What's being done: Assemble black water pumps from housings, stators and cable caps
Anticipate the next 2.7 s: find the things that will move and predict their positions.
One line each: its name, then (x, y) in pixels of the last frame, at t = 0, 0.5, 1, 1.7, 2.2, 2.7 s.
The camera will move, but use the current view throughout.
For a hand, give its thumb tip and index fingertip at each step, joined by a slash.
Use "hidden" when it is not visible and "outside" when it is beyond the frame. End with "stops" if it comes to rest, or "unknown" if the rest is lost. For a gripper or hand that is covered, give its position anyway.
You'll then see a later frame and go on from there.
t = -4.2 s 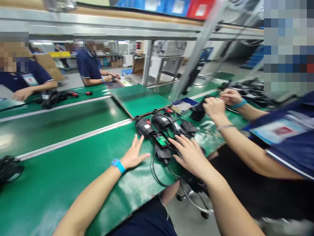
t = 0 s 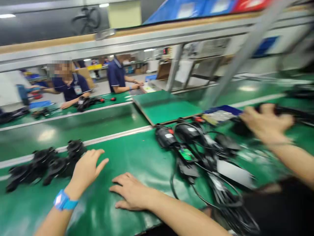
left hand: (105, 160)/(103, 153) (116, 168)/(117, 157) stops
right hand: (116, 211)/(110, 191) (127, 176)/(125, 163) (128, 181)/(125, 166) stops

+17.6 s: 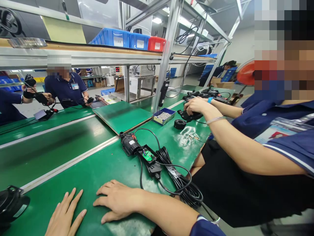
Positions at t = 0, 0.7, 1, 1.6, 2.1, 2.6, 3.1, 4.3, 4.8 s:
black pump with control box and coiled cable: (130, 144) (130, 144) (130, 144) (130, 144) (130, 144) (130, 144) (130, 144) hidden (156, 130)
left hand: (82, 209)/(82, 192) (81, 211)/(82, 193) (81, 213)/(82, 194) (82, 212)/(82, 193) (82, 210)/(83, 192) (81, 211)/(82, 192) (85, 210)/(84, 191) (85, 212)/(83, 192) (19, 215)/(8, 206)

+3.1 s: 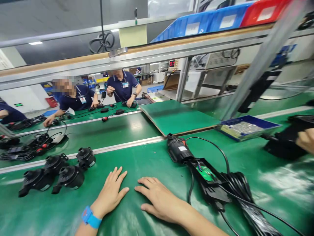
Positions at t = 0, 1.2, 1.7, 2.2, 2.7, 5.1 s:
black pump housing: (86, 158) (86, 158) (86, 158) (91, 157) (115, 182) hidden
black pump with control box and coiled cable: (179, 150) hidden (232, 144) stops
left hand: (127, 187)/(127, 172) (127, 189)/(127, 173) (94, 166)/(90, 157) (94, 162)/(92, 157) (104, 169)/(98, 182) unknown

